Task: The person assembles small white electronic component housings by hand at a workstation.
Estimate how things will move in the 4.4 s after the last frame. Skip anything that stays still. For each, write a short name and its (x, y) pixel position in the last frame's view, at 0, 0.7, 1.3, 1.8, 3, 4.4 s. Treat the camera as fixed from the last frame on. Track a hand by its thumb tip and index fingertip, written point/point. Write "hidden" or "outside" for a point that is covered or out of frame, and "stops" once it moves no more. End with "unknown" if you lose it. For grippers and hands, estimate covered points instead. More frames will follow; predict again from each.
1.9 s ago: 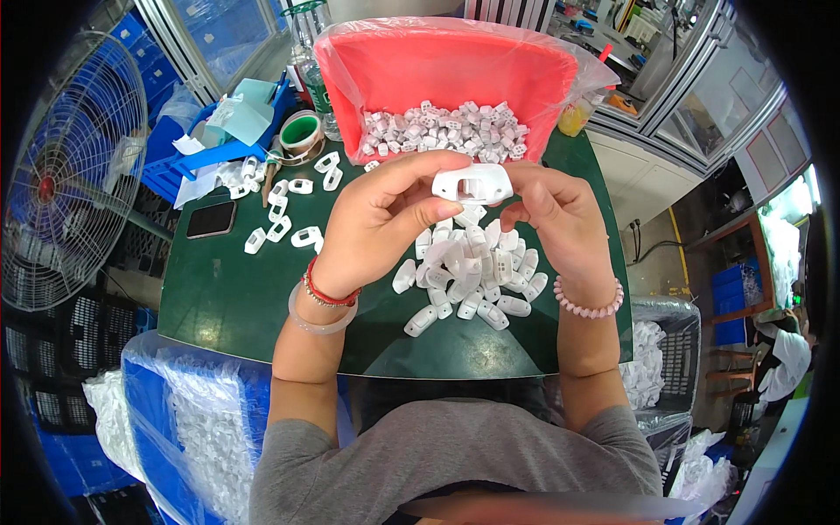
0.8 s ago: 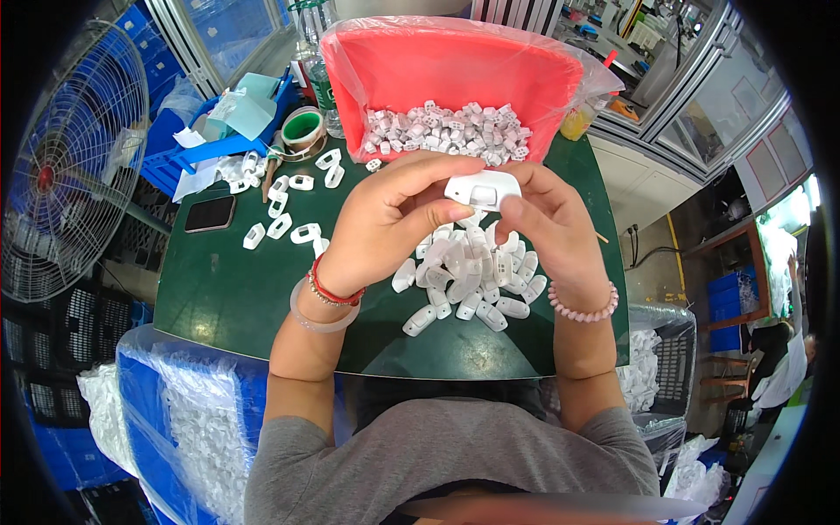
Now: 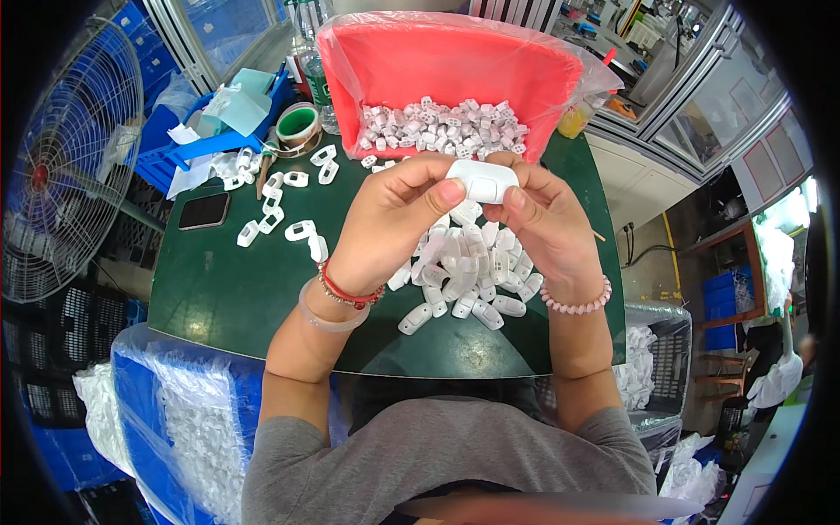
white plastic housing shell: (482, 181) (470, 223) hidden hidden hidden hidden
white plastic housing shell: (318, 248) (318, 248) (318, 248) (316, 243) (489, 171) (481, 183)
small white plastic insert: hidden hidden (436, 173) (439, 170) hidden (469, 184)
left hand: (458, 181)/(471, 175) (367, 172)/(348, 143) (334, 247)/(328, 220) (330, 244)/(320, 222) (461, 182)/(464, 149) (463, 208)/(467, 168)
right hand: (510, 193)/(496, 195) (481, 201)/(484, 203) (442, 185)/(437, 173) (449, 171)/(447, 170) (518, 161)/(490, 164) (507, 180)/(479, 175)

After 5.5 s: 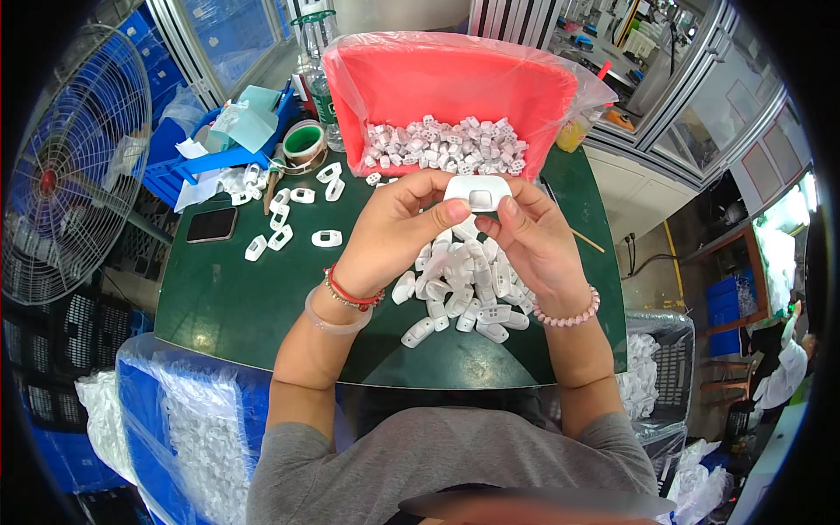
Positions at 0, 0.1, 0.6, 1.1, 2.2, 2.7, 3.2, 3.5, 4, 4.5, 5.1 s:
white plastic housing shell: (478, 192) (478, 193) (476, 191) (486, 252) hidden hidden hidden hidden hidden hidden hidden
white plastic housing shell: (327, 238) (327, 238) (327, 238) (339, 238) (485, 208) (486, 208) (503, 215) (488, 206) (494, 215) (495, 199) (498, 199)
small white plastic insert: hidden hidden hidden hidden (523, 202) (514, 184) (489, 197) (476, 205) (484, 213) (489, 202) (491, 209)
left hand: (467, 204)/(472, 188) (466, 204)/(473, 188) (458, 198)/(466, 191) (341, 247)/(339, 225) (478, 236)/(479, 184) (477, 234)/(477, 181) (486, 237)/(490, 193) (477, 231)/(478, 184) (485, 232)/(490, 193) (485, 224)/(487, 181) (474, 211)/(479, 188)
right hand: (509, 199)/(487, 186) (509, 199)/(486, 188) (504, 196)/(485, 195) (495, 240)/(495, 244) (530, 218)/(532, 182) (543, 183)/(509, 173) (535, 188)/(489, 200) (517, 202)/(489, 206) (510, 209)/(490, 208) (510, 200)/(490, 195) (511, 215)/(498, 200)

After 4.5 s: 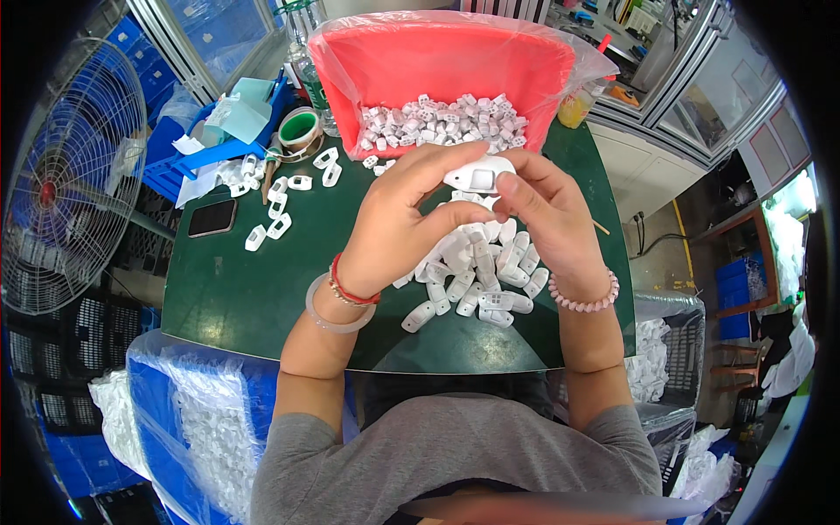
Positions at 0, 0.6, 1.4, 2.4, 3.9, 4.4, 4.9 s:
white plastic housing shell: (480, 176) (483, 177) (480, 167) (485, 207) hidden hidden hidden
white plastic housing shell: (331, 175) (331, 175) (331, 175) (331, 175) (477, 179) (480, 189) (475, 184)
small white plastic insert: hidden hidden hidden hidden (488, 158) (476, 188) (477, 186)
left hand: (478, 203)/(478, 158) (465, 190)/(472, 166) (466, 179)/(468, 157) (396, 200)/(400, 182) (453, 192)/(469, 158) (471, 205)/(481, 161) (470, 207)/(482, 162)
right hand: (503, 177)/(483, 173) (504, 193)/(491, 178) (495, 190)/(490, 179) (489, 218)/(491, 219) (516, 159)/(493, 164) (516, 179)/(489, 178) (501, 183)/(484, 179)

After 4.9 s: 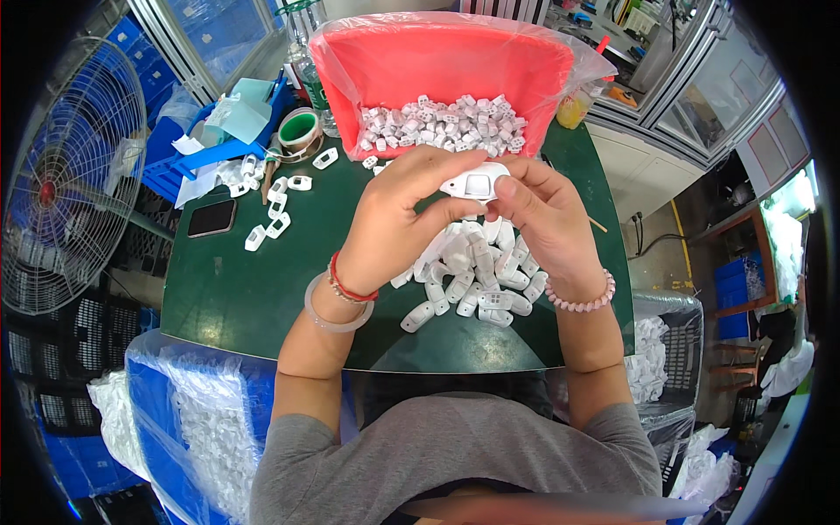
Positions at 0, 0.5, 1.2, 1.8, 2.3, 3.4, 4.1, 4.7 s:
white plastic housing shell: (475, 182) (476, 179) (472, 173) (484, 204) hidden hidden hidden hidden
white plastic housing shell: (278, 224) (278, 224) (278, 224) (276, 219) (380, 186) (468, 165) (477, 176) (485, 172)
small white plastic insert: hidden hidden hidden hidden (486, 153) (506, 169) (472, 180) (483, 180)
left hand: (470, 206)/(482, 161) (460, 181)/(470, 172) (456, 172)/(470, 171) (283, 229)/(272, 216) (369, 187)/(372, 153) (455, 198)/(453, 147) (466, 201)/(469, 158) (463, 180)/(473, 160)
right hand: (501, 182)/(483, 179) (505, 184)/(487, 185) (507, 174)/(478, 177) (478, 199)/(488, 201) (492, 155)/(495, 144) (506, 189)/(504, 151) (508, 175)/(482, 155) (506, 179)/(489, 172)

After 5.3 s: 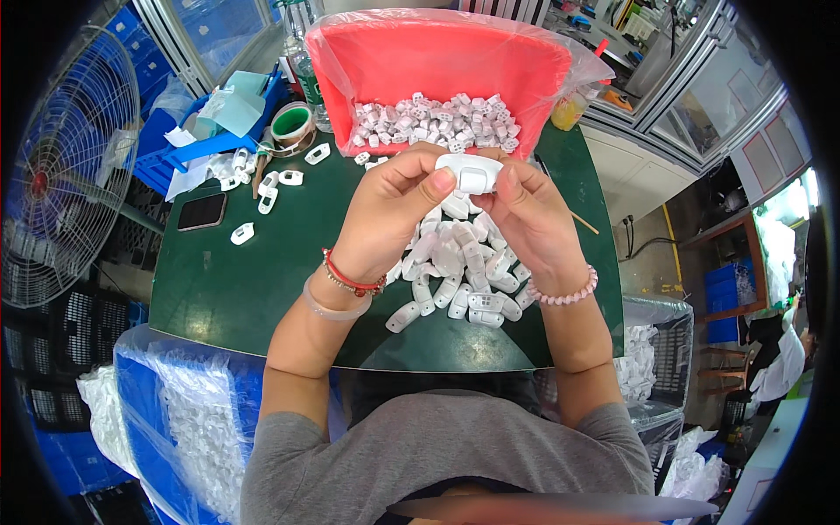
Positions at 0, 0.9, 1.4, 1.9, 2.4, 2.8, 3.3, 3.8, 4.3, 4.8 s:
white plastic housing shell: (243, 234) (251, 224) (301, 186) (450, 162) (469, 168) (465, 157) (509, 177) (502, 171) (499, 163) (473, 160)
left hand: (446, 173)/(463, 162) (262, 239)/(245, 223) (305, 195)/(295, 170) (434, 185)/(453, 148) (450, 184)/(454, 137) (447, 180)/(453, 138) (471, 200)/(480, 157) (471, 192)/(476, 152) (440, 178)/(446, 147) (399, 144)/(407, 118)
right hand: (514, 165)/(471, 168) (499, 170)/(500, 166) (498, 161)/(500, 139) (487, 173)/(484, 149) (504, 167)/(507, 157) (506, 148)/(499, 148) (525, 166)/(510, 185) (511, 168)/(491, 170) (490, 178)/(471, 164) (468, 179)/(461, 167)

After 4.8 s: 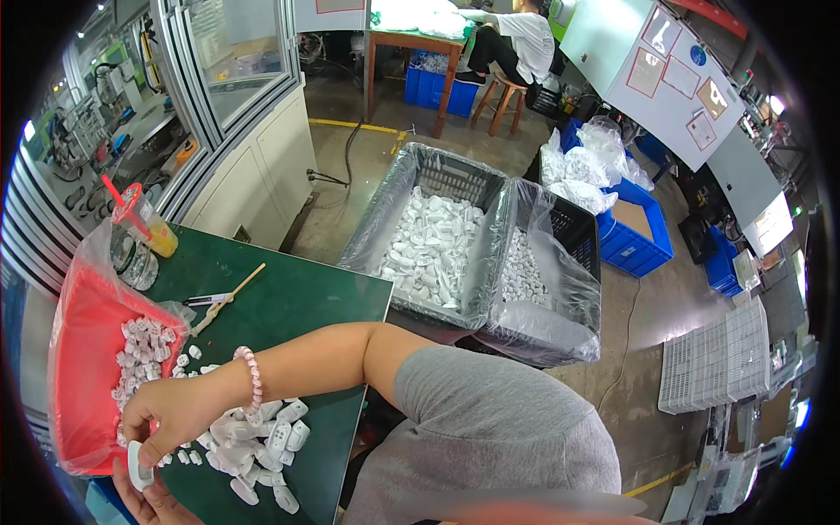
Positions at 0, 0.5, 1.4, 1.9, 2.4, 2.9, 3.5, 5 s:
white plastic housing shell: (138, 465) (141, 468) (143, 439) (137, 441) (141, 443) (140, 440) (147, 453) (155, 469)
left hand: (136, 484)/(121, 458) (138, 488)/(130, 462) (155, 459)/(141, 439) (148, 461)/(141, 446) (156, 460)/(152, 452) (147, 458)/(149, 447) (147, 467)/(125, 452) (161, 473)/(139, 455)
right hand: (152, 468)/(149, 453) (159, 473)/(154, 455) (141, 428)/(148, 433) (136, 425)/(136, 428) (138, 427)/(141, 432) (137, 429)/(142, 433) (162, 464)/(138, 448) (155, 476)/(152, 476)

